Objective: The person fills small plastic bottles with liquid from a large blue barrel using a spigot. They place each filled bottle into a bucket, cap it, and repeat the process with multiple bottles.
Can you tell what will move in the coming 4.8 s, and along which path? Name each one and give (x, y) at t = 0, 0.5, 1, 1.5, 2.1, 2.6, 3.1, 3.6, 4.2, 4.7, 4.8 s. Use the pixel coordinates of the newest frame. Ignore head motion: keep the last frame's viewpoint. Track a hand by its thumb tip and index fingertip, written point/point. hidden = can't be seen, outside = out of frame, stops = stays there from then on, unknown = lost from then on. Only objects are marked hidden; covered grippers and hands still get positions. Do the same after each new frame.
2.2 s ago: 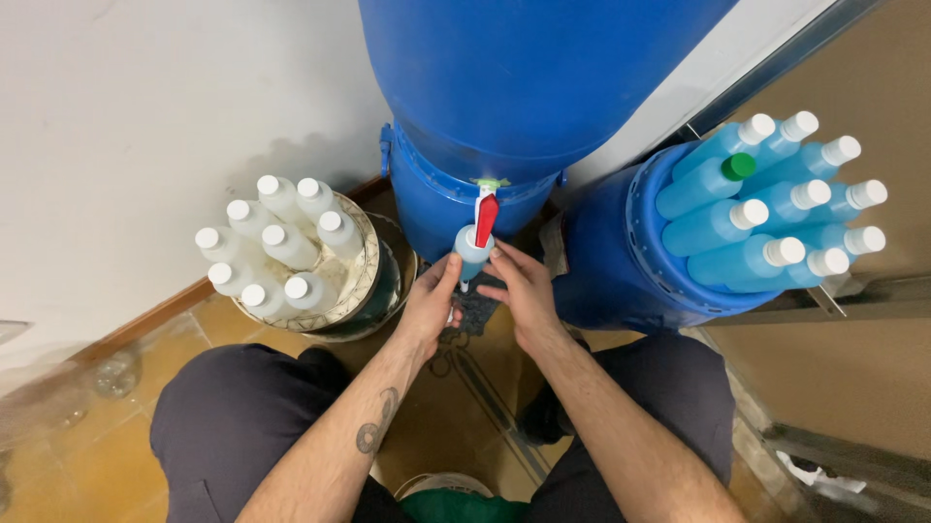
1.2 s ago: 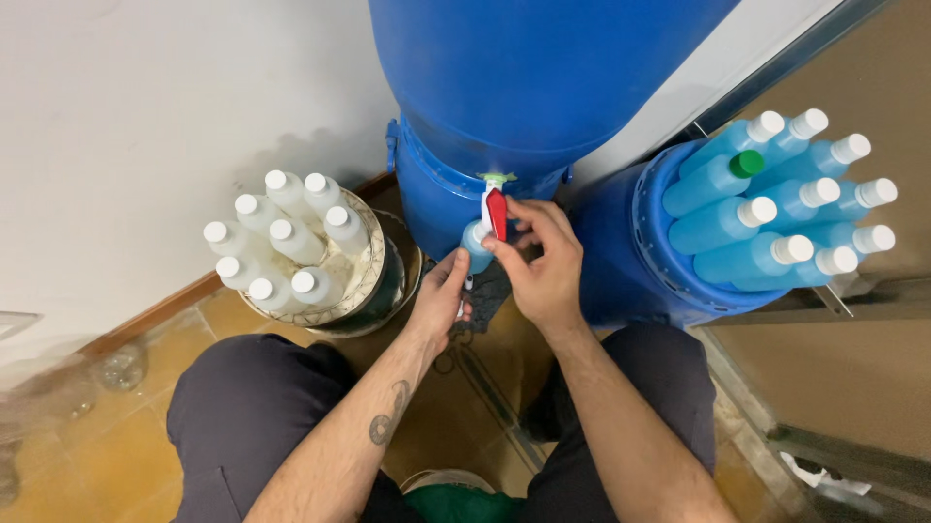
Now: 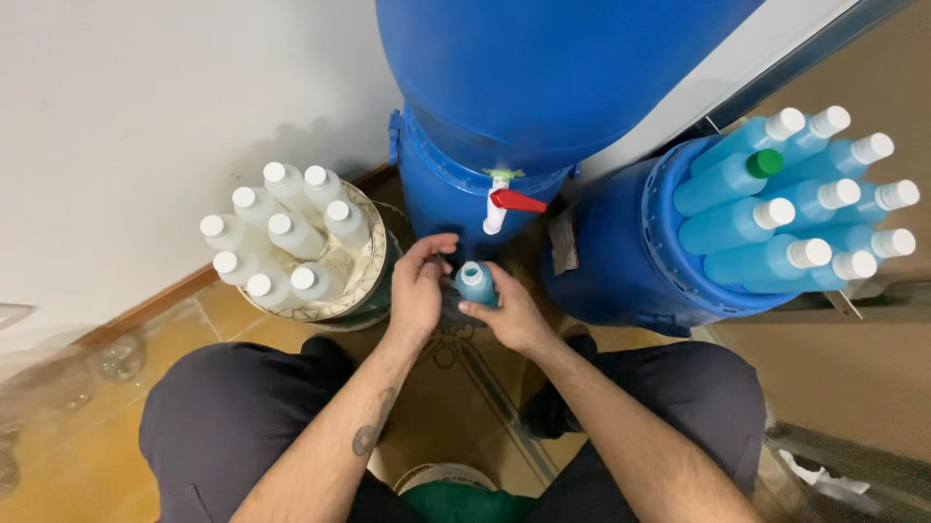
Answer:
small plastic bottle: (477, 288) (482, 283) (473, 290) (465, 301) (465, 298) (465, 302) (427, 283) (348, 250) stops
small plastic bottle: (316, 285) (316, 285) (316, 285) (316, 285) (316, 285) (316, 285) (316, 285) hidden hidden (460, 310) (461, 308)
white bottle cap: (468, 287) (473, 267) (451, 283) (438, 294) (439, 288) (440, 290) (408, 279) (371, 262) (330, 244) stops
white bottle cap: (303, 276) (303, 276) (303, 276) (303, 276) (303, 276) (303, 276) (303, 276) hidden hidden (426, 299) (431, 291)
left hand: (431, 267)/(456, 240) (468, 276)/(495, 251) (466, 292)/(466, 268) (451, 302)/(435, 289) (453, 292)/(432, 291) (461, 293)/(444, 267) (417, 289)/(415, 266) (346, 256)/(340, 229) (324, 286)/(326, 275) (447, 270)/(432, 283) (450, 252)/(432, 280)
right hand: (452, 308)/(462, 269) (457, 302)/(467, 265) (454, 312)/(464, 265) (447, 326)/(452, 277) (448, 323)/(456, 276) (448, 324)/(456, 275) (451, 327)/(454, 263) (466, 364)/(459, 330) (465, 358)/(458, 324) (452, 303)/(454, 298) (453, 305)/(454, 293)

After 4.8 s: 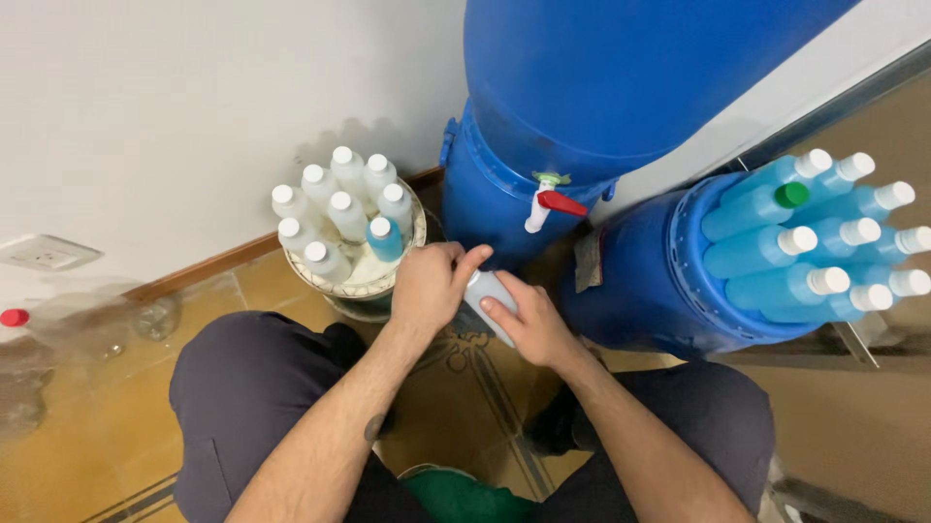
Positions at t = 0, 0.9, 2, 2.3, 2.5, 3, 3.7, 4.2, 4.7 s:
small plastic bottle: (492, 304) (517, 252) stops
white bottle cap: (473, 276) hidden (491, 301) (491, 303) (493, 304) (492, 305) (493, 304) hidden hidden
red spigot handle: (560, 203) (560, 203) (543, 212) stops
left hand: (489, 250)/(467, 276) (497, 246)/(499, 275) (508, 236)/(508, 272) (508, 240)/(507, 271) (509, 242)/(509, 273) (507, 245)/(508, 273) (504, 246)/(510, 275) stops
right hand: (483, 302)/(484, 292) (500, 253)/(527, 227) (534, 273)/(550, 227) (583, 244)/(540, 232) (602, 245)/(541, 227) (608, 251)/(542, 234) (605, 249)/(533, 237) stops

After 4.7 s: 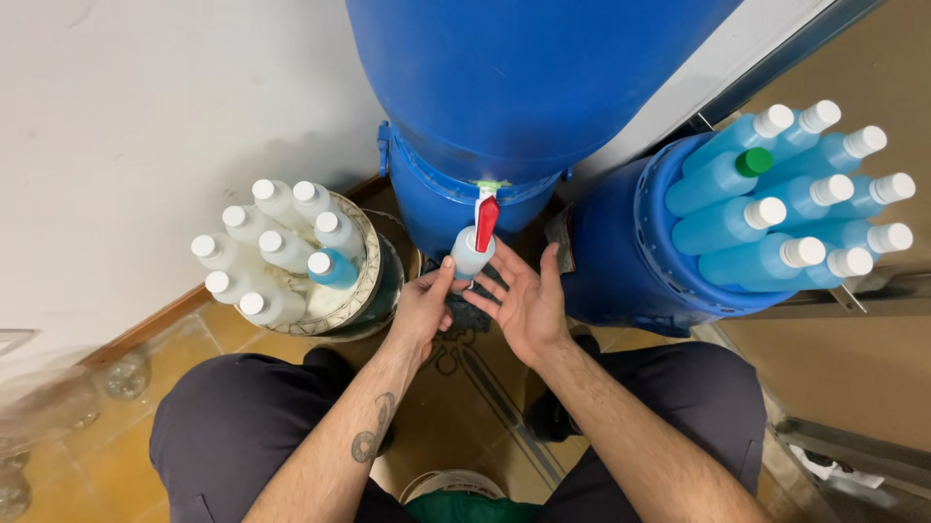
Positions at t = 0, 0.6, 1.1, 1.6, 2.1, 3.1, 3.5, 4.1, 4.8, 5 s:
right hand: (562, 241)/(486, 231) (563, 240)/(488, 231) (561, 239)/(488, 231) (557, 238)/(486, 231) (556, 236)/(487, 229) (458, 245)/(499, 209) (461, 244)/(498, 209) (469, 248)/(497, 208) (520, 210)/(501, 194) (521, 211)/(499, 202)

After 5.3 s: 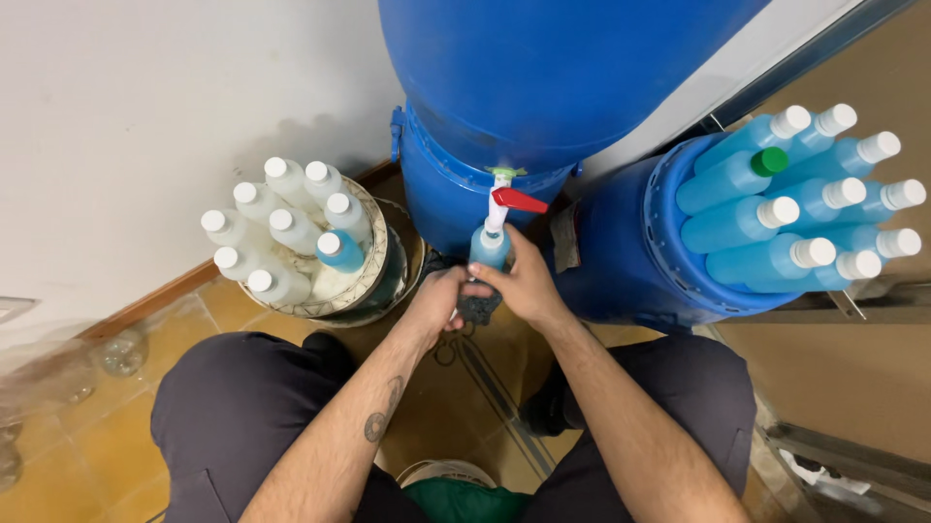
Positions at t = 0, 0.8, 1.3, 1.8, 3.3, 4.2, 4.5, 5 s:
small plastic bottle: (489, 251) (482, 288) (473, 295) (466, 304) (322, 282) stops
small plastic bottle: (279, 286) (279, 286) (279, 286) (279, 286) hidden (454, 328) (454, 325) (488, 258)
white bottle cap: (454, 314) (470, 273) (456, 286) (443, 292) (306, 277) stops
white bottle cap: (259, 279) (259, 279) (259, 279) (259, 279) hidden (420, 315) hidden hidden
left hand: (471, 269)/(480, 276) (462, 282)/(491, 262) (466, 294)/(472, 277) (464, 295)/(434, 284) (289, 287)/(280, 245) (438, 285)/(426, 289) (450, 280)/(464, 266) (458, 239)/(457, 269)
right hand: (466, 268)/(476, 237) (457, 311)/(465, 273) (444, 319)/(455, 270) (442, 327)/(449, 278) (462, 378)/(453, 343) (436, 332)/(443, 330) (436, 334)/(451, 310) (468, 264)/(484, 234)

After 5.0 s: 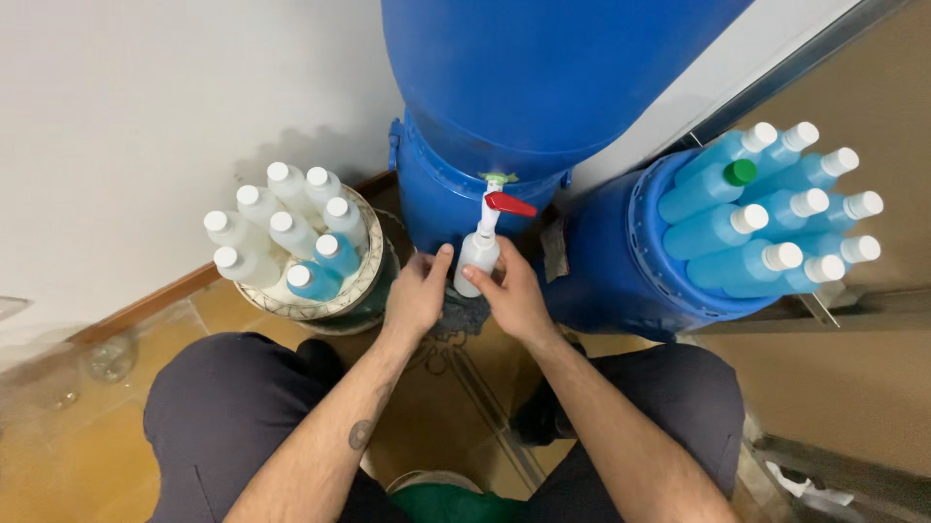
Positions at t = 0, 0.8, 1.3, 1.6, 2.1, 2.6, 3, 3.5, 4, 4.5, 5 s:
red spigot handle: (509, 203) (499, 216) stops
left hand: (448, 244)/(446, 274) (460, 238)/(470, 268) (463, 244)/(472, 269) (463, 242)/(474, 265) stops
right hand: (457, 268)/(472, 241) (514, 261)/(518, 222) (486, 271)/(508, 223) (515, 243)/(493, 237) (532, 240)/(493, 238) stops

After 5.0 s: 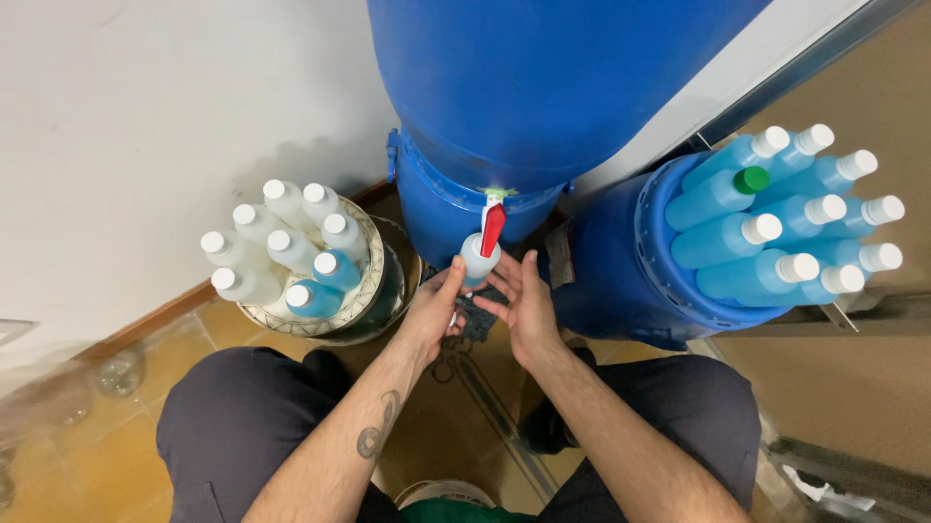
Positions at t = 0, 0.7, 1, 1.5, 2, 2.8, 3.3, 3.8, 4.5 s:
small plastic bottle: (479, 260) (478, 259) (478, 258) (478, 259) (477, 258) (477, 257) (475, 256) (479, 255) (473, 298)
red spigot handle: (493, 228) (493, 228) (493, 228) (493, 228) (493, 228) (493, 227) (496, 225) (507, 213) (512, 214)
left hand: (463, 253)/(468, 271) (465, 252)/(471, 270) (464, 252)/(470, 272) (462, 254)/(470, 271) (463, 252)/(471, 271) (463, 252)/(471, 271) (464, 251)/(471, 271) (464, 249)/(469, 268) (423, 279)/(435, 262)
right hand: (535, 247)/(492, 245) (530, 245)/(493, 244) (527, 244)/(493, 243) (511, 246)/(496, 242) (493, 251)/(505, 227) (466, 254)/(512, 221) (475, 255)/(508, 217) (531, 211)/(505, 199) (450, 321)/(462, 281)

